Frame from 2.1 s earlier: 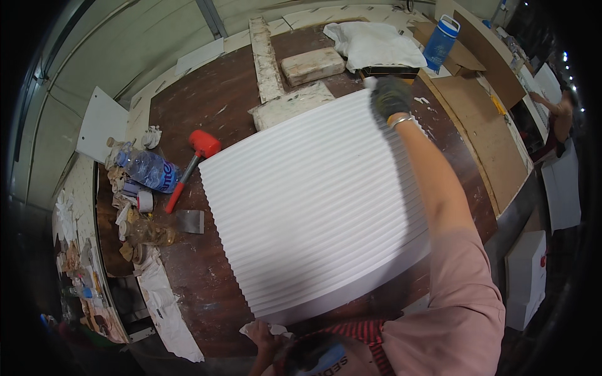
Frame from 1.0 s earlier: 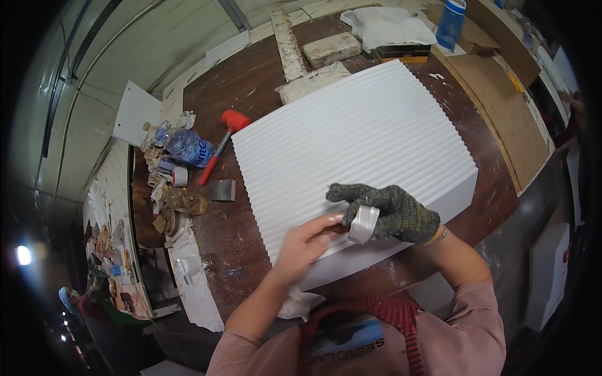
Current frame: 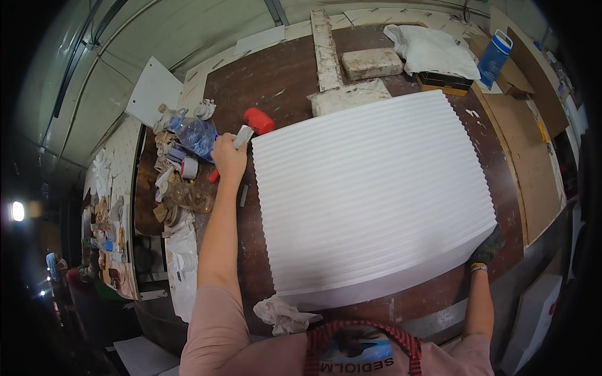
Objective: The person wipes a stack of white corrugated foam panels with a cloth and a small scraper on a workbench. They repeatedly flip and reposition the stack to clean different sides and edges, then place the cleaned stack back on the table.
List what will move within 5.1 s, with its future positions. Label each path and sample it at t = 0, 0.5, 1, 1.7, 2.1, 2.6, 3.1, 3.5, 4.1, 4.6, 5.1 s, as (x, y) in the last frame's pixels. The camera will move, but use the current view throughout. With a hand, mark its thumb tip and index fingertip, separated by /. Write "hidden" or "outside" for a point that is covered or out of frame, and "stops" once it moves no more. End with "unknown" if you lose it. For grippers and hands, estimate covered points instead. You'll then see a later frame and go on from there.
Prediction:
small grey-white scraper block: (243, 137) (252, 120) (361, 109) (466, 155) (454, 121) (485, 163) (520, 175) (511, 168) (515, 170) (469, 165) (479, 152)
left hand: (244, 144)/(236, 140) (261, 125)/(253, 121) (367, 120)/(361, 113) (454, 145)/(455, 137) (441, 127)/(441, 117) (472, 180)/(476, 176) (493, 199)/(495, 194) (502, 177)/(508, 176) (493, 159)/(492, 150) (436, 165)/(437, 151) (446, 152)/(457, 139)
right hand: (490, 232)/(495, 222) (487, 239)/(492, 228) (481, 236)/(480, 227) (478, 232)/(473, 229) (479, 234)/(476, 229) (481, 234)/(476, 229) (471, 234)/(473, 230) (469, 233)/(472, 229) (473, 233)/(474, 230) (478, 232)/(472, 231) (479, 233)/(473, 231)

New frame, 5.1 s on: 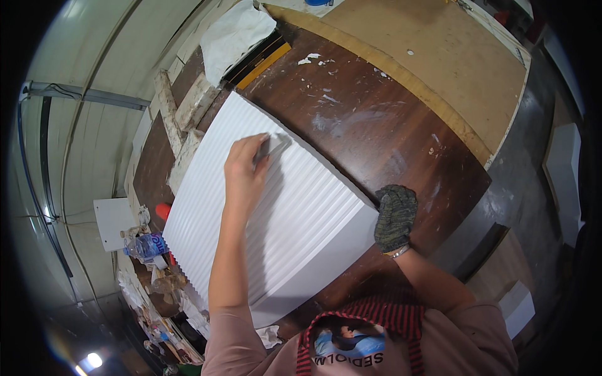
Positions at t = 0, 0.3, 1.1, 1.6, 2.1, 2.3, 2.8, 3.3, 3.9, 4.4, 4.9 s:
small grey-white scraper block: (274, 146) (279, 127) (301, 154) (321, 154) (349, 175) (364, 210) (373, 195) (261, 293) (212, 331) (204, 308) (200, 306)
left hand: (264, 157)/(264, 136) (265, 135)/(272, 117) (285, 165)/(297, 147) (308, 166)/(321, 151) (331, 177)/(344, 167) (338, 202)/(357, 199) (349, 195)/(362, 182) (257, 287)/(256, 280) (219, 327)/(209, 322) (211, 304)/(201, 299) (208, 304)/(199, 298)
right hand: (384, 199)/(379, 197) (380, 202)/(379, 196) (383, 198)/(380, 197) (381, 200)/(380, 195) (377, 202)/(379, 197) (378, 201)/(380, 196) (377, 197)/(380, 194) (384, 205)/(396, 198) (158, 259)/(152, 242) (241, 255)/(229, 229) (258, 250)/(245, 226)

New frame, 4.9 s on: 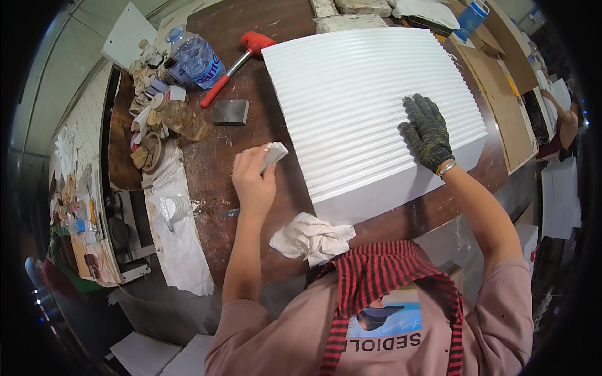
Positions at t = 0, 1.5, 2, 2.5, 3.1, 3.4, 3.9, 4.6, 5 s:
small grey-white scraper block: (273, 156) (189, 237) (189, 237) (189, 237) hidden hidden hidden hidden hidden
crumpled white wiping cloth: (311, 238) (301, 235) (299, 201) (393, 169) (469, 133) (288, 187) (306, 184) (397, 148) (407, 135)
left hand: (271, 165)/(270, 146) (285, 232)/(282, 218) (262, 194)/(266, 180) (386, 183)/(380, 143) (449, 129)/(464, 125) (266, 208)/(269, 183) (303, 206)/(308, 178) (375, 146)/(383, 140) (396, 141)/(402, 126)
right hand: (404, 125)/(409, 99) (399, 123)/(407, 99) (395, 122)/(403, 96) (466, 144)/(478, 120) (451, 157)/(460, 129) (453, 157)/(458, 129) (454, 158)/(458, 130) (450, 160)/(457, 130) (449, 162)/(456, 132)

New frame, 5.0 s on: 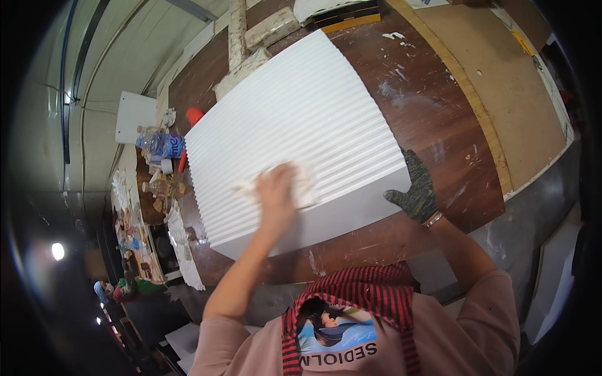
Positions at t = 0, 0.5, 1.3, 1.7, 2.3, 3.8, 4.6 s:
crumpled white wiping cloth: (284, 188) (300, 123) (266, 173) (331, 125) (334, 124) (325, 70) (313, 37)
left hand: (286, 190)/(291, 173) (281, 118)/(299, 103) (267, 174)/(269, 159) (360, 135)/(357, 125) (360, 129)/(364, 119) (337, 74)/(342, 60) (321, 38)/(323, 23)
right hand: (382, 196)/(400, 152) (378, 198)/(398, 152) (381, 200)/(401, 154) (386, 195)/(405, 155) (392, 185)/(415, 153) (389, 199)/(409, 162) (393, 199)/(417, 161)

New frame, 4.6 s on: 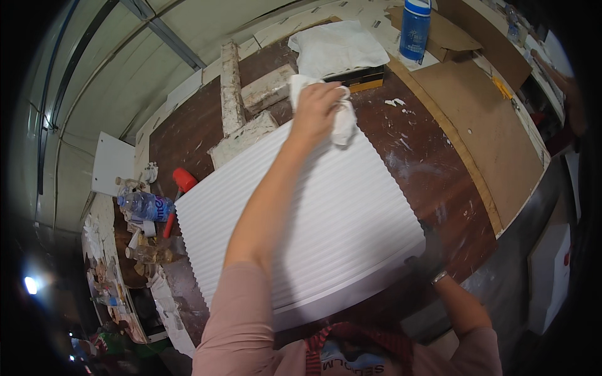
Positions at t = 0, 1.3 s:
crumpled white wiping cloth: (326, 106) (193, 200)
left hand: (334, 107)/(339, 92) (186, 205)/(180, 193)
right hand: (399, 261)/(419, 223) (423, 246)/(442, 222)

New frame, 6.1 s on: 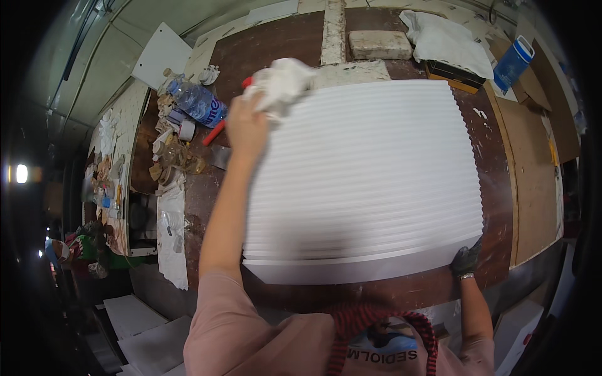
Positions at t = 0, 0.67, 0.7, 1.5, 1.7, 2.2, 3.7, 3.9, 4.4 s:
crumpled white wiping cloth: (280, 86) (333, 122) (306, 114) (279, 102) (258, 132) (253, 186) (506, 205) (478, 260) (209, 201)
left hand: (267, 117)/(270, 97) (265, 121)/(277, 107) (259, 121)/(271, 110) (258, 127)/(265, 117) (255, 153)/(263, 138) (261, 212)/(268, 196) (492, 203)/(496, 194) (468, 228)/(469, 220) (192, 220)/(188, 214)
right hand: (456, 249)/(474, 236) (457, 248)/(476, 236) (456, 248)/(476, 235) (453, 241)/(470, 225) (454, 240)/(472, 225) (459, 234)/(475, 219) (444, 243)/(455, 219) (446, 235)/(449, 223) (472, 227)/(468, 210)

